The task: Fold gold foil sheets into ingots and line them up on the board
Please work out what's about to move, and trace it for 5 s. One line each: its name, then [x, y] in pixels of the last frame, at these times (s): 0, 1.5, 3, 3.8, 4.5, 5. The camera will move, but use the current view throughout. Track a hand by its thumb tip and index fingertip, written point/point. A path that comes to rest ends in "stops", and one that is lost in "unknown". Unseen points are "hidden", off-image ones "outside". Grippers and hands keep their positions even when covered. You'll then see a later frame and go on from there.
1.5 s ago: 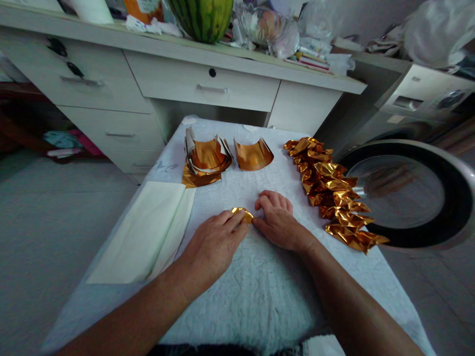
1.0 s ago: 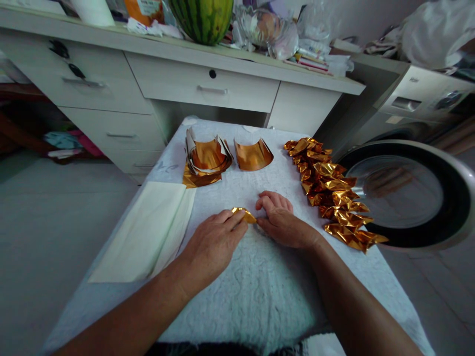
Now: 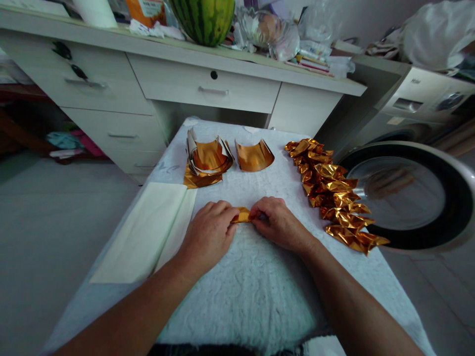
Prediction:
left hand: [234, 223]/[239, 218] [230, 210]/[237, 207] [227, 209]/[230, 205] [225, 214]/[231, 206] [231, 209]/[235, 205] [231, 210]/[236, 210]
right hand: [257, 220]/[251, 219] [257, 213]/[251, 212] [253, 213]/[249, 215] [253, 212]/[249, 216] stops

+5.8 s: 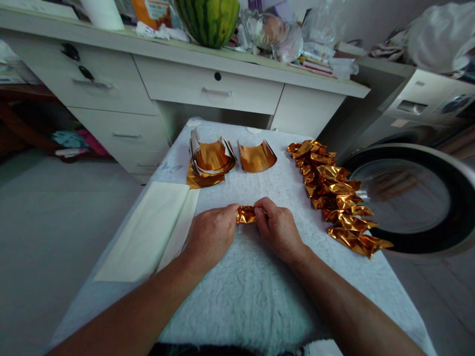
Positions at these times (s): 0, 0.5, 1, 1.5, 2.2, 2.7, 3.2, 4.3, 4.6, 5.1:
folded gold foil ingot: [246, 215] [246, 214] [245, 216] [252, 214] [252, 214] [252, 217] [252, 218] [252, 219] [253, 207] [254, 211]
left hand: [234, 214]/[239, 214] [233, 213]/[239, 211] [235, 202]/[241, 207] [239, 210]/[242, 208] [243, 213]/[238, 210] [243, 213]/[239, 215] [245, 215]/[240, 217] [243, 212]/[240, 212] [237, 216]/[241, 217] [232, 216]/[244, 217]
right hand: [257, 210]/[254, 214] [257, 213]/[254, 210] [261, 215]/[258, 215] [268, 214]/[264, 211] [270, 217]/[266, 213] [266, 220]/[265, 213] [266, 221]/[267, 214] [264, 220]/[268, 214] [267, 212]/[264, 198] [264, 207]/[269, 208]

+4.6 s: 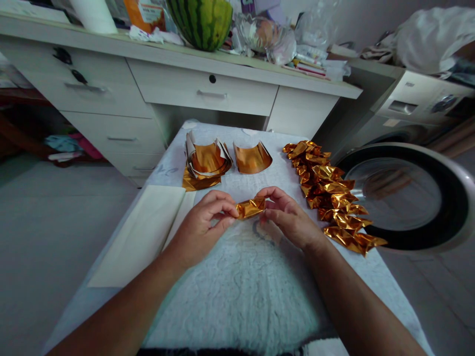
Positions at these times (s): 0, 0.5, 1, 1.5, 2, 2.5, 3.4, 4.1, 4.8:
folded gold foil ingot: [249, 209] [250, 212] [255, 203] [332, 170] [344, 175] [338, 173] hidden hidden hidden
gold foil sheet with white back: [252, 159] [252, 159] [252, 159] [252, 159] [252, 159] [252, 159] [252, 159] [254, 161] [260, 166]
left hand: [233, 218]/[237, 219] [228, 218]/[240, 218] [229, 219]/[245, 197] [233, 222]/[244, 198] [232, 223]/[243, 201] [232, 223]/[243, 203] [233, 223]/[245, 215] [235, 224]/[246, 219] [234, 218]/[240, 210]
right hand: [263, 213]/[260, 199] [260, 208]/[265, 209] [271, 204]/[269, 201] [350, 173]/[348, 167] [364, 172]/[357, 170] [369, 167]/[364, 163] [270, 170]/[271, 172] [274, 162]/[272, 166] [286, 175]/[285, 174]

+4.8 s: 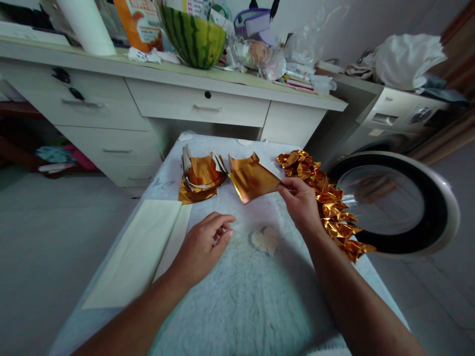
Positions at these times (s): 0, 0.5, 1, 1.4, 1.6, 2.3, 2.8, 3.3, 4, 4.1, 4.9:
gold foil sheet with white back: [254, 180] [247, 221] [242, 231] [236, 235] [235, 231] [243, 229] stops
left hand: [230, 231]/[236, 222] [215, 213]/[214, 198] [224, 221]/[217, 203] [220, 226]/[225, 208] [226, 225]/[231, 213] [230, 226]/[230, 222] [232, 223]/[230, 212] [232, 222]/[229, 224] stops
right hand: [279, 186]/[278, 185] [266, 220]/[270, 218] [265, 246]/[254, 237] [260, 250]/[245, 246] [255, 239]/[247, 243] [252, 222]/[257, 206] [257, 219]/[260, 225] [257, 219]/[260, 225] [260, 215]/[262, 222] stops

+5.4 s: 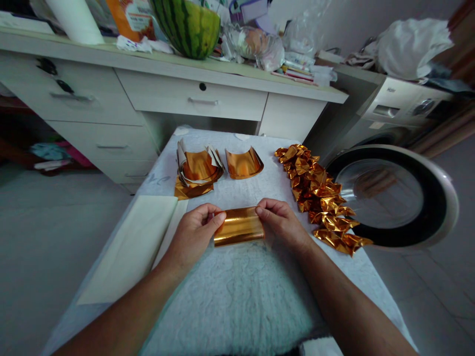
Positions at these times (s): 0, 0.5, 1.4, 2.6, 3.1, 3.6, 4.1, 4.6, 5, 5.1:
left hand: [227, 214]/[222, 222] [226, 218]/[224, 222] [220, 222]/[227, 217] [254, 259]/[249, 227] [250, 283]/[247, 236] [225, 293]/[228, 256] [221, 270]/[225, 263] [222, 267]/[224, 263] [220, 261]/[218, 265] [224, 260]/[222, 259]
right hand: [256, 209]/[258, 218] [254, 211]/[255, 219] [251, 215]/[254, 222] [250, 216]/[242, 223] [247, 223]/[244, 222] [231, 236]/[243, 222] [235, 242]/[243, 221] [257, 240]/[242, 221] [264, 239]/[243, 220] [264, 242]/[244, 220]

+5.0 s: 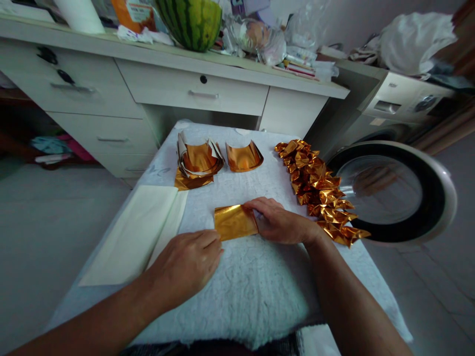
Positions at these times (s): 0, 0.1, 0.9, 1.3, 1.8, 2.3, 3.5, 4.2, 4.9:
gold foil sheet with white back: [235, 222] [236, 221] [239, 219] [237, 211] stops
left hand: [220, 250]/[217, 254] [223, 248]/[222, 248] [231, 235]/[237, 234] [227, 222]/[238, 219] [232, 227]/[233, 231] [230, 223]/[231, 227] [222, 218]/[219, 223] stops
right hand: [263, 230]/[243, 211] [263, 233]/[244, 212] [252, 232]/[248, 225] [254, 220]/[245, 222] [251, 223]/[248, 222] [251, 221]/[247, 225] [254, 216]/[254, 223] stops

